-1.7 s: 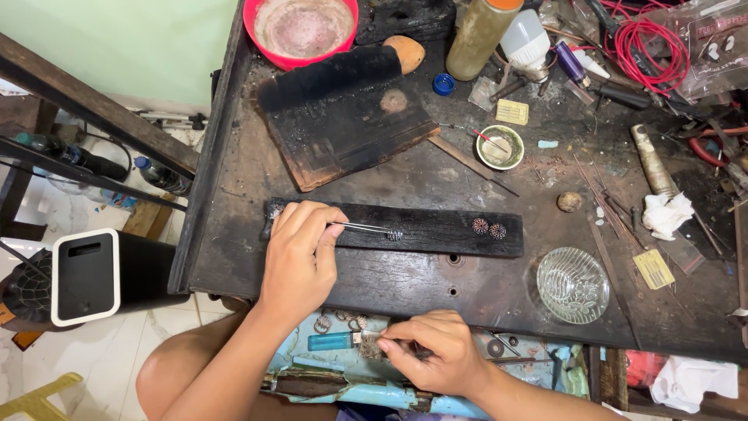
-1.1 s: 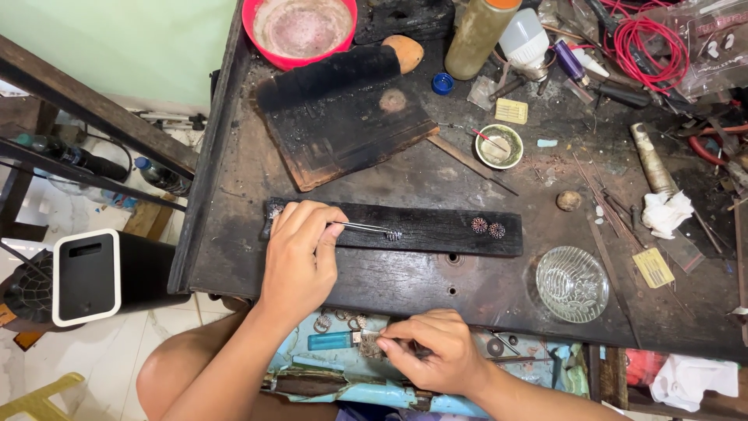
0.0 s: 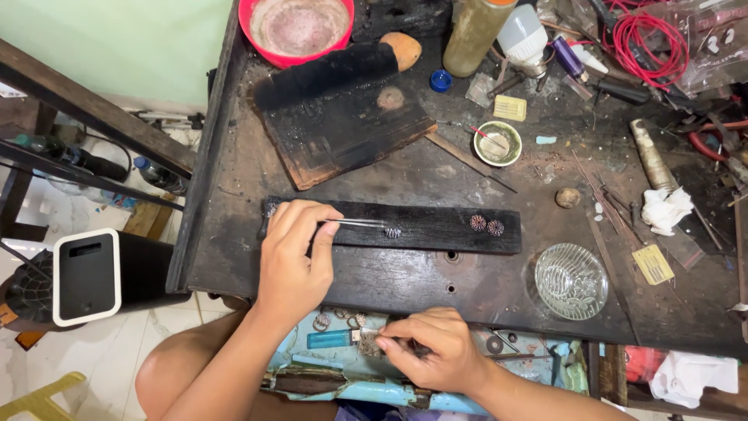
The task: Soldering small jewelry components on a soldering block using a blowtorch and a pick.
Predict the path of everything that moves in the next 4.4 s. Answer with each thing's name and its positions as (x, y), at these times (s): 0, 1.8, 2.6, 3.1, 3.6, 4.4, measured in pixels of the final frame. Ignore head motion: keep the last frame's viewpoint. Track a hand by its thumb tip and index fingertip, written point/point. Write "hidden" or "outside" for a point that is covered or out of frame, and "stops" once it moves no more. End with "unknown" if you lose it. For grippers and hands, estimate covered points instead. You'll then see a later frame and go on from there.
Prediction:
metal tweezers: (347, 222) (577, 299) (576, 296) (574, 295) (538, 301) (350, 291)
left hand: (328, 222)/(339, 222) (576, 305)/(570, 306) (576, 299)/(570, 301) (573, 301)/(568, 302) (536, 301)/(535, 302) (346, 296)/(344, 296)
right hand: (378, 338)/(387, 336) (374, 406)/(378, 399) unknown

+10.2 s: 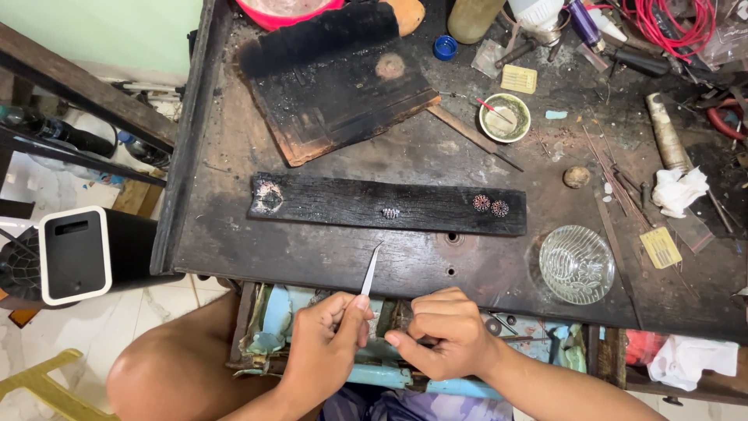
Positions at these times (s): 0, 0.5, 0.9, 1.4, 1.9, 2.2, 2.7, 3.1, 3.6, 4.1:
metal tweezers: (367, 283) (374, 295) (369, 291) (390, 292) (392, 287) (384, 294) (389, 297) (397, 300) stops
left hand: (364, 300)/(369, 328) (369, 310)/(365, 330) (372, 294)/(369, 291) (392, 304)/(386, 293) (395, 307)/(393, 298) (383, 308)/(381, 295) (395, 303)/(385, 299) (404, 306)/(392, 300) stops
right hand: (390, 333)/(428, 345) (376, 380)/(414, 381) (376, 371)/(421, 373) (392, 345)/(402, 317) (395, 335)/(407, 289) (394, 334)/(403, 292) (387, 360)/(392, 353) stops

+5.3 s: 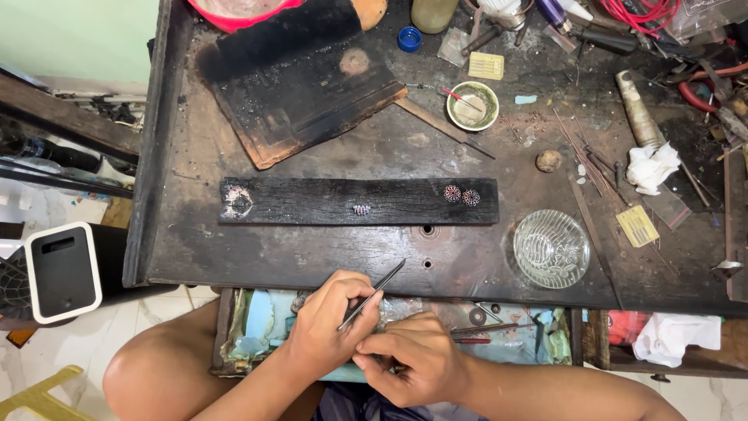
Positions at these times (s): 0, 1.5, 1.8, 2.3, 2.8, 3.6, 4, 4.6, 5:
metal tweezers: (373, 294) (295, 231) (298, 232) (303, 230) stops
left hand: (377, 301)/(368, 297) (295, 235)/(296, 234) (296, 236)/(295, 234) (301, 234)/(301, 232) stops
right hand: (357, 352)/(364, 352) (344, 310)/(342, 268) (332, 310)/(338, 242) (326, 297)/(335, 233) stops

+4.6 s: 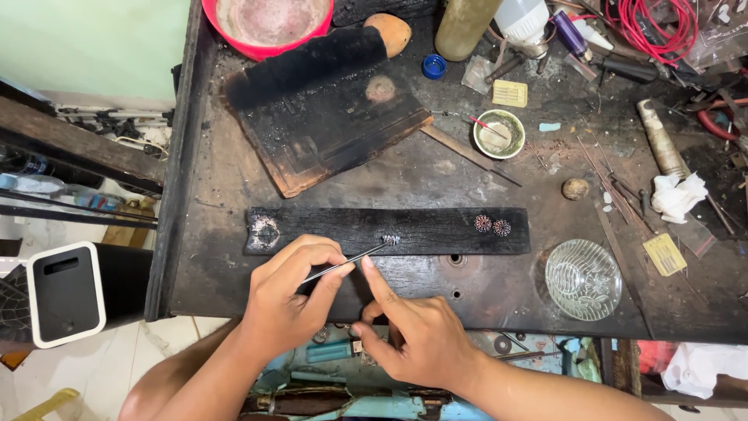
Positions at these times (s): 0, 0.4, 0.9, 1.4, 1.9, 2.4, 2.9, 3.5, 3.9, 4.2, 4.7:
metal tweezers: (341, 264) (341, 265) (341, 265) (341, 265) (343, 264) (343, 263) (343, 263) (340, 266) (369, 303) (357, 300) (357, 300)
left hand: (342, 266)/(340, 265) (341, 265)/(340, 265) (342, 265)/(340, 265) (342, 265)/(340, 265) (342, 265)/(340, 265) (342, 265)/(340, 265) (341, 264)/(339, 267) (339, 270)/(335, 270) (363, 315)/(354, 316) (240, 309)/(249, 300) (150, 181)/(160, 165)
right hand: (360, 327)/(368, 264) (359, 327)/(367, 264) (359, 327)/(367, 265) (359, 326)/(367, 263) (359, 326)/(367, 263) (359, 326)/(367, 263) (359, 326)/(367, 263) (360, 328)/(366, 275) (362, 362)/(370, 351) (362, 370)/(373, 363) outside

